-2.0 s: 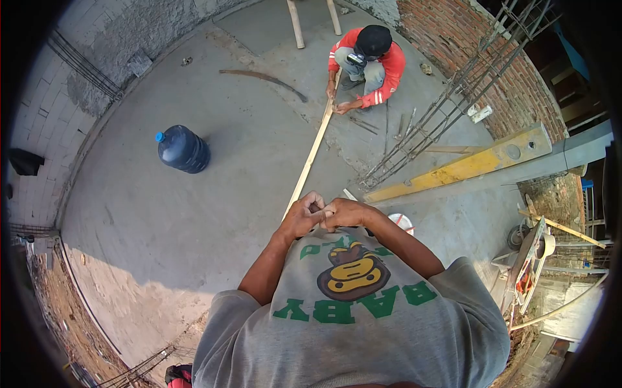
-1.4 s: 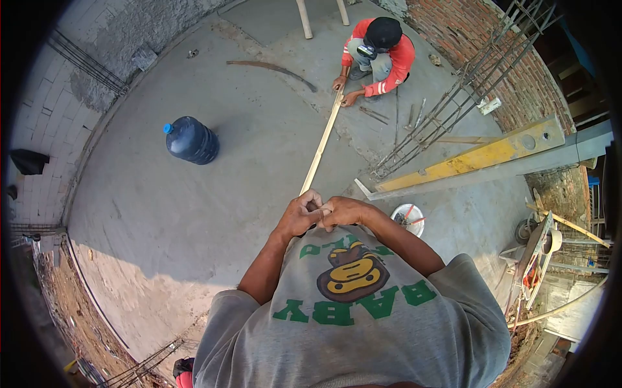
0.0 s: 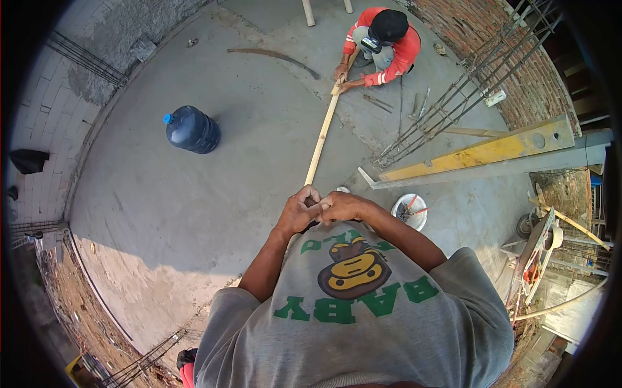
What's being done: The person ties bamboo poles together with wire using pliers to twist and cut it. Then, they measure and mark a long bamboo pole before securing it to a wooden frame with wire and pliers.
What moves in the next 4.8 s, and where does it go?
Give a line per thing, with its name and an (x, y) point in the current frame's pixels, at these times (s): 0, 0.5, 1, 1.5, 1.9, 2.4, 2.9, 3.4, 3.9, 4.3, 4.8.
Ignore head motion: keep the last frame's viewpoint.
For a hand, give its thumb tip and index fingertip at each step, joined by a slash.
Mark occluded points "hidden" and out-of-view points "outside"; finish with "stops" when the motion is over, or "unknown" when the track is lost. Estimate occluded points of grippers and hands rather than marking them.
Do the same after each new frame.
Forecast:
left hand: (323, 206)/(316, 202) (336, 192)/(334, 186) (359, 158)/(354, 155) (339, 110)/(336, 112) (267, 83)/(268, 84) (295, 55)/(293, 58) (319, 58)/(317, 61) (328, 50)/(326, 53) (325, 95)/(324, 96) (332, 98)/(331, 100) (333, 100)/(330, 100)
right hand: (322, 220)/(326, 221) (332, 206)/(335, 208) (353, 170)/(353, 174) (351, 127)/(348, 131) (310, 127)/(311, 127) (299, 77)/(301, 82) (316, 79)/(315, 85) (322, 86)/(322, 90) (336, 91)/(344, 93) stops

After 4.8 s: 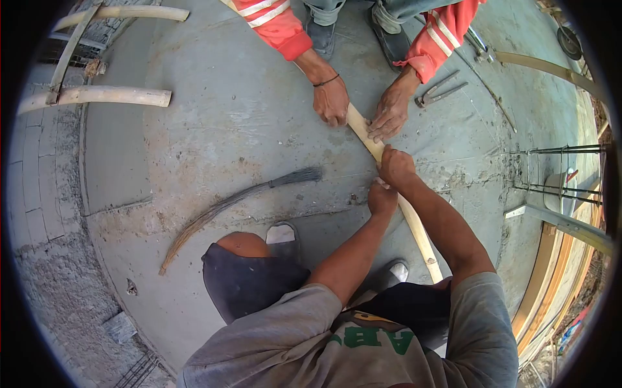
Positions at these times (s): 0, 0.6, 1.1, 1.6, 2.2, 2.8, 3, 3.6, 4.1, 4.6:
pair of overlapping bamboo strips: (375, 146) (380, 155) (379, 155) (385, 150) (378, 151) (367, 154) (368, 150) (416, 153) (512, 202) (595, 228)
left hand: (396, 181)/(387, 182) (392, 178)/(387, 177) (390, 179)/(381, 177) (401, 178)/(399, 177) (370, 160)/(377, 155) (358, 150)/(372, 151) (370, 148)/(376, 149) (411, 144)/(419, 136) (522, 225)/(528, 203) unknown
right hand: (379, 164)/(389, 153) (380, 167)/(393, 155) (380, 166)/(391, 155) (387, 162)/(397, 155) (386, 175)/(401, 165) (388, 208)/(404, 194) (390, 206)/(400, 189) (438, 194)/(442, 191) (544, 265)/(555, 252) unknown

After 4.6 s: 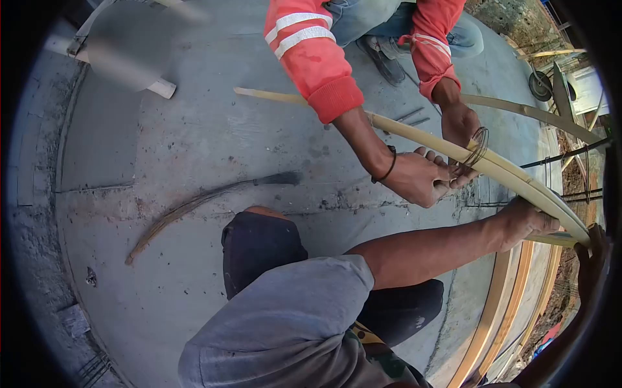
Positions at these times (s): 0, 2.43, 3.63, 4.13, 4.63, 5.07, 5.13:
pair of overlapping bamboo strips: (530, 191) hidden (505, 290) (505, 280) (595, 277) hidden hidden

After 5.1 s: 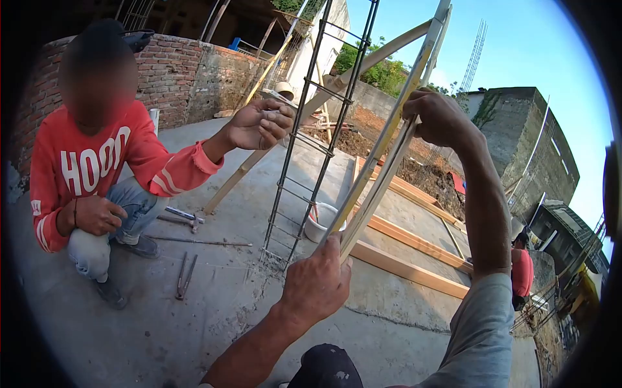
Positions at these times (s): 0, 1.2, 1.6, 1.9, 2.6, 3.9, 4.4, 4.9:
pair of overlapping bamboo strips: (381, 182) (386, 185) (392, 184) (399, 181) (386, 207) (344, 235) (360, 247) (397, 201)
left hand: (348, 264)/(336, 238) (363, 257)/(346, 238) (374, 245)/(355, 235) (379, 242)/(363, 231) (365, 286)/(338, 243) (310, 295)/(299, 282) (324, 308)/(310, 292) (272, 290)/(266, 265)
right hand: (420, 131)/(411, 119) (415, 138)/(388, 138) (419, 141)/(396, 141) (420, 140)/(397, 146) (418, 135)/(401, 145) (412, 104)/(398, 111) (435, 123)/(417, 122) (450, 1)/(427, 12)

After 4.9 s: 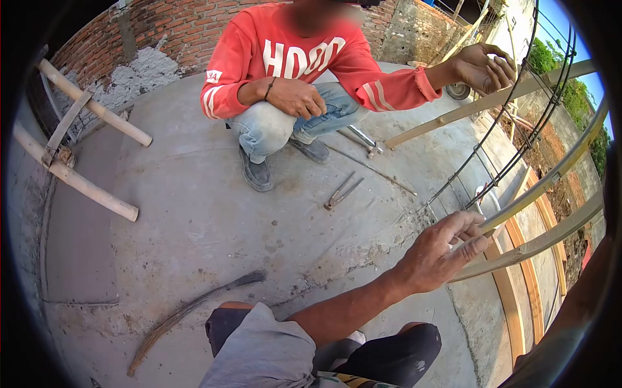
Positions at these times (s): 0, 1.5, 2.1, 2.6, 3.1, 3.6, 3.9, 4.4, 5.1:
pair of overlapping bamboo strips: (578, 219) (305, 254) (305, 259) (304, 261) (304, 263) (303, 259) (302, 260) (305, 254) (300, 253)
left hand: (478, 234)/(471, 211) (288, 235)/(296, 238) (287, 234)/(288, 239) (285, 235)/(286, 238) (285, 236)/(283, 242) (285, 235)/(287, 238) (286, 234)/(280, 245) (309, 244)/(310, 252) (311, 245)/(310, 248)

